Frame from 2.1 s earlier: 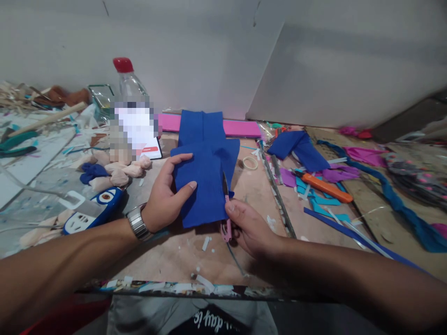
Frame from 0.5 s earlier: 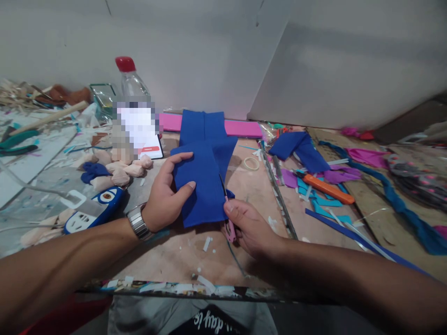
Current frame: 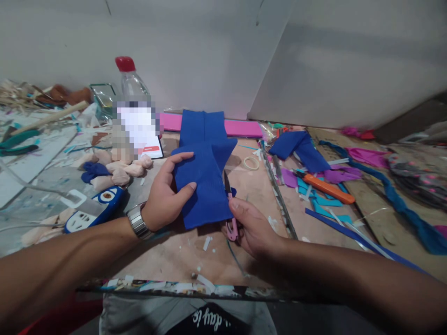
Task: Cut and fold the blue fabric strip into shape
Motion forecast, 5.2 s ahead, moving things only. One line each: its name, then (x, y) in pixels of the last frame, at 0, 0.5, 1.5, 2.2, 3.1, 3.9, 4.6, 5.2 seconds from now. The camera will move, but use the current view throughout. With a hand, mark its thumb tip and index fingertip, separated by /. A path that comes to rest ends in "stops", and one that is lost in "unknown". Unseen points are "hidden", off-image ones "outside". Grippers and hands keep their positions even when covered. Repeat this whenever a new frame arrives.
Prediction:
wide blue fabric strip: (205, 164) (204, 163) (205, 166) (204, 171) (206, 173) (207, 172) (206, 172) (207, 177)
left hand: (196, 183)/(192, 156) (192, 181)/(189, 152) (193, 186)/(193, 155) (193, 194)/(200, 161) (201, 188)/(205, 171) (204, 190)/(209, 174) (204, 187)/(207, 170) (204, 188)/(204, 165)
right hand: (227, 199)/(224, 216) (227, 200)/(226, 219) (228, 199)/(228, 218) (225, 200)/(222, 218) (229, 196)/(226, 220) (229, 199)/(222, 212) (227, 199)/(221, 215) (227, 197)/(216, 212)

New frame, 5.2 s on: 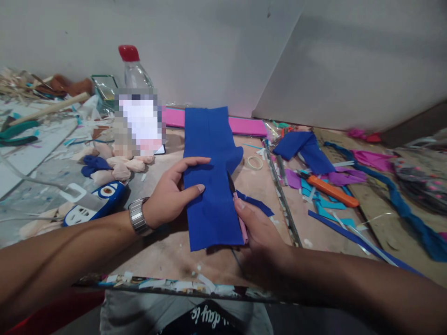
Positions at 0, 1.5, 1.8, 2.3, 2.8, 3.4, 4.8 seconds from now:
wide blue fabric strip: (211, 175) (210, 175) (213, 180) stops
right hand: (232, 196)/(219, 210) (229, 197)/(219, 210) (231, 196)/(221, 208) (229, 197)/(211, 198) (230, 196)/(215, 203) (231, 194)/(212, 198) (229, 193)/(210, 198)

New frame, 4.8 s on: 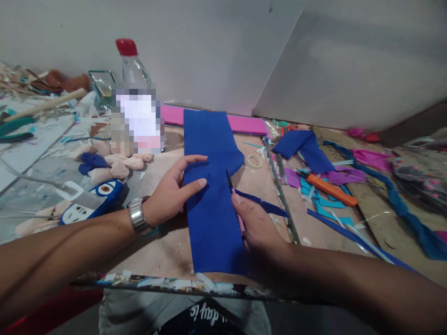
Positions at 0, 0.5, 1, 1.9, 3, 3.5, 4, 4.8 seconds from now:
pink thread snips: (235, 203) (235, 202) (235, 204) (235, 204) (234, 208) (231, 209) (222, 212) (219, 228)
left hand: (210, 180)/(207, 160) (213, 185)/(210, 170) (211, 182)/(209, 170) (207, 174)/(207, 164) (209, 185)/(210, 177) (208, 179)/(209, 182) stops
right hand: (229, 191)/(209, 197) (227, 193)/(215, 205) (228, 193)/(223, 212) (226, 194)/(218, 208) (229, 195)/(220, 209) (229, 197)/(218, 212) (217, 215)/(209, 213) (220, 222)/(206, 234)

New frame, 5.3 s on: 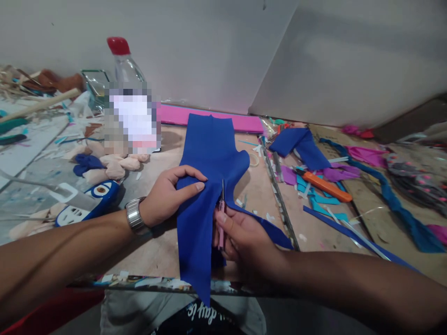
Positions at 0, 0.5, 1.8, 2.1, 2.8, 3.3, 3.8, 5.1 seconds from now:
wide blue fabric strip: (209, 189) (207, 190) (205, 188) (205, 189) (206, 179) (203, 179) (206, 181) (205, 183)
pink thread snips: (221, 215) (229, 213) (230, 211) (228, 210) (225, 195) (227, 200) (222, 202) (226, 204)
left hand: (206, 184)/(204, 181) (206, 185)/(204, 181) (205, 182)/(204, 178) (205, 182)/(205, 178) (201, 175)/(196, 154) (201, 178)/(196, 151) (204, 182)/(204, 165) (206, 185)/(206, 166)
right hand: (212, 210)/(210, 223) (225, 200)/(220, 220) (225, 199)/(219, 220) (222, 200)/(217, 219) (214, 201)/(218, 202) (230, 188)/(216, 204) (219, 195)/(212, 207) (220, 193)/(216, 207)

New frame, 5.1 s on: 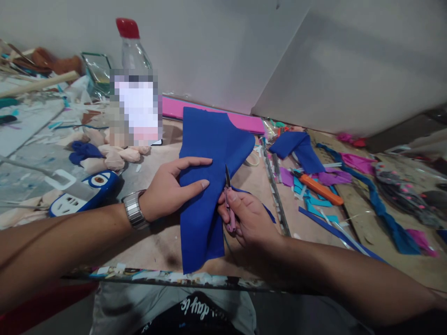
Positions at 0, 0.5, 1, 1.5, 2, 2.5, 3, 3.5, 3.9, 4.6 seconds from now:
wide blue fabric strip: (209, 179) (209, 179) (209, 180) (212, 182) (209, 178) (208, 178) (203, 187) (206, 188) stops
pink thread snips: (230, 200) (230, 201) (231, 199) (233, 196) (227, 202) (228, 204) (270, 186) (265, 155) (261, 170) (243, 191)
left hand: (210, 180)/(210, 162) (210, 181)/(209, 161) (211, 185)/(210, 156) (212, 188)/(213, 159) (206, 172)/(202, 147) (208, 178)/(200, 143) (203, 170)/(204, 151) (207, 182)/(201, 148) (205, 180)/(195, 146) (203, 181)/(190, 147)
right hand: (225, 189)/(218, 203) (224, 188)/(220, 204) (231, 184)/(215, 198) (233, 182)/(221, 197) (226, 189)/(216, 204) (224, 189)/(214, 197) (262, 176)/(245, 190) (245, 159)/(252, 167) (241, 179)/(252, 179) (238, 179)/(221, 186)

